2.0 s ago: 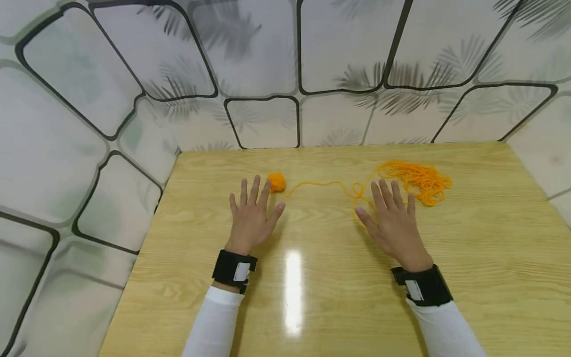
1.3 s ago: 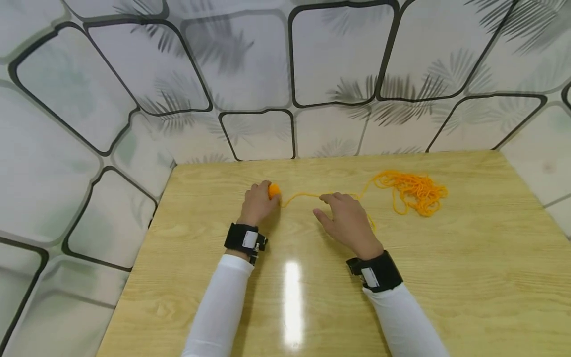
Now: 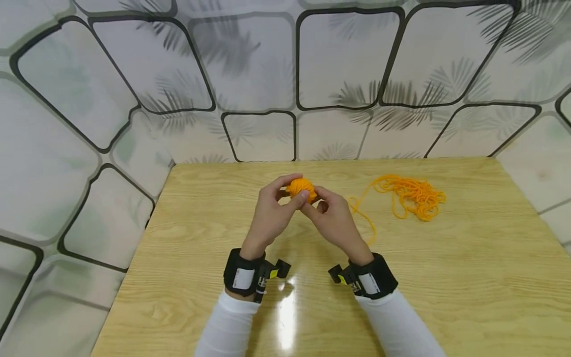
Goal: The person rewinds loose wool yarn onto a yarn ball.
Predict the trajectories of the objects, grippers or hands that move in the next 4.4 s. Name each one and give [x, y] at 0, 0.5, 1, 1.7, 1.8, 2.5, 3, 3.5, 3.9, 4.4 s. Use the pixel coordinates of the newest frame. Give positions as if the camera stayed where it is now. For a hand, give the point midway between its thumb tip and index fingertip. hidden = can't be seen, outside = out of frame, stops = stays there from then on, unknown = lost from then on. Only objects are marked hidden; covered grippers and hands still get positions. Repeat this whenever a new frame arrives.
orange yarn ball: [302, 189] [288, 181] [297, 181] [317, 199] [307, 189] [322, 226] [299, 194] [317, 209] [301, 200] [311, 216]
loose orange yarn: [413, 195] [412, 196] [411, 195] [412, 196] [411, 196] [414, 197] [414, 197] [414, 197] [412, 206] [411, 207]
left hand: [303, 184] [292, 177] [300, 181] [312, 194] [304, 186] [319, 221] [299, 194] [311, 206] [302, 200] [306, 210]
right hand: [299, 198] [314, 208] [312, 203] [317, 195] [314, 203] [315, 200] [308, 220] [320, 209] [314, 217] [319, 209]

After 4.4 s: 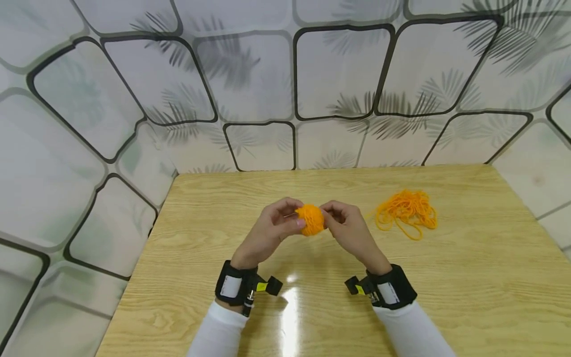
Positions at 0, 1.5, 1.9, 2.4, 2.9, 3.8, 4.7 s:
orange yarn ball: [310, 220] [281, 196] [299, 219] [304, 241] [275, 192] [304, 231] [292, 211]
loose orange yarn: [408, 211] [390, 228] [389, 227] [389, 225] [385, 230] [387, 225] [383, 231]
left hand: [305, 215] [277, 197] [298, 217] [300, 234] [270, 194] [309, 233] [295, 205]
right hand: [317, 214] [304, 230] [313, 212] [317, 202] [298, 237] [313, 212] [306, 223]

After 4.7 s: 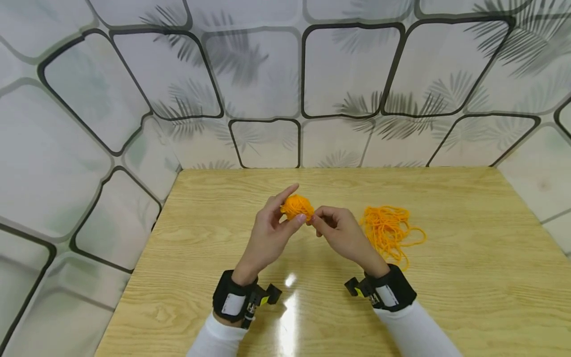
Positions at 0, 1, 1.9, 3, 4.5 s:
orange yarn ball: [297, 208] [290, 204] [311, 221] [289, 200] [282, 198]
loose orange yarn: [388, 231] [384, 232] [377, 239] [379, 234] [372, 231]
left hand: [301, 202] [291, 201] [311, 219] [292, 199] [284, 198]
right hand: [311, 221] [310, 233] [322, 193] [305, 237] [306, 233]

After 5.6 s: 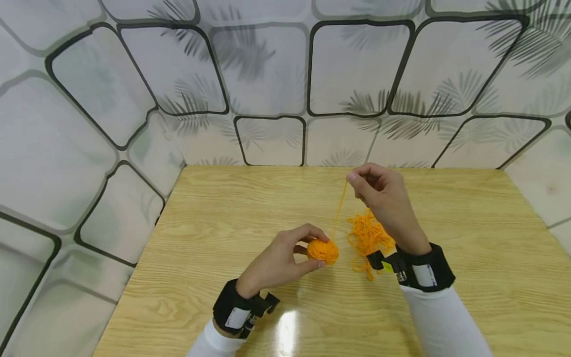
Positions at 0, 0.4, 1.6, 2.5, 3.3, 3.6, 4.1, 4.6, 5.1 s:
orange yarn ball: [323, 251] [326, 248] [295, 208] [321, 243] [315, 232] [298, 209] [286, 197] [291, 206] [303, 224]
loose orange yarn: [370, 236] [366, 242] [380, 231] [379, 247] [385, 235] [382, 233] [379, 234] [382, 239] [383, 248]
left hand: [326, 251] [319, 246] [297, 209] [321, 240] [309, 229] [293, 209] [284, 198] [290, 205] [304, 222]
right hand: [350, 180] [338, 189] [312, 235] [333, 207] [325, 213] [319, 223] [315, 235] [320, 235] [329, 223]

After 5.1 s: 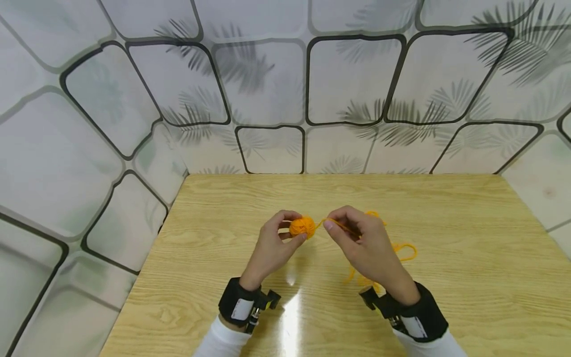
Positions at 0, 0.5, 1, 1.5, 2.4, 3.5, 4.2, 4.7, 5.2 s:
orange yarn ball: [302, 228] [316, 249] [323, 260] [330, 267] [288, 207] [292, 218] [314, 246] [324, 262] [315, 225]
loose orange yarn: [379, 250] [370, 258] [367, 251] [362, 250] [375, 242] [377, 241] [380, 246] [372, 254] [379, 241]
left hand: [304, 226] [318, 248] [324, 259] [329, 266] [284, 210] [293, 217] [315, 243] [323, 258] [309, 224]
right hand: [327, 226] [334, 212] [343, 197] [337, 196] [315, 232] [322, 239] [331, 225] [335, 213] [323, 226]

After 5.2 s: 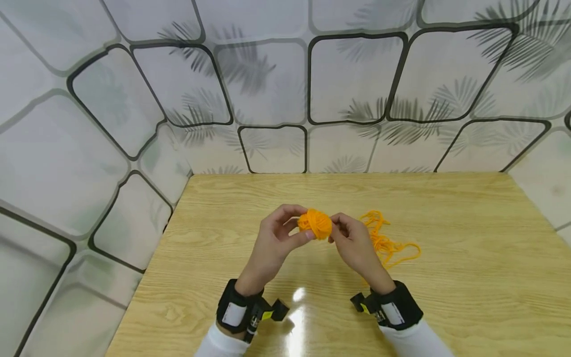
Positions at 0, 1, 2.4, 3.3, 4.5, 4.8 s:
orange yarn ball: [316, 224] [314, 225] [312, 217] [314, 223] [319, 225] [306, 216]
right hand: [325, 225] [326, 229] [327, 222] [321, 237] [322, 224] [312, 240]

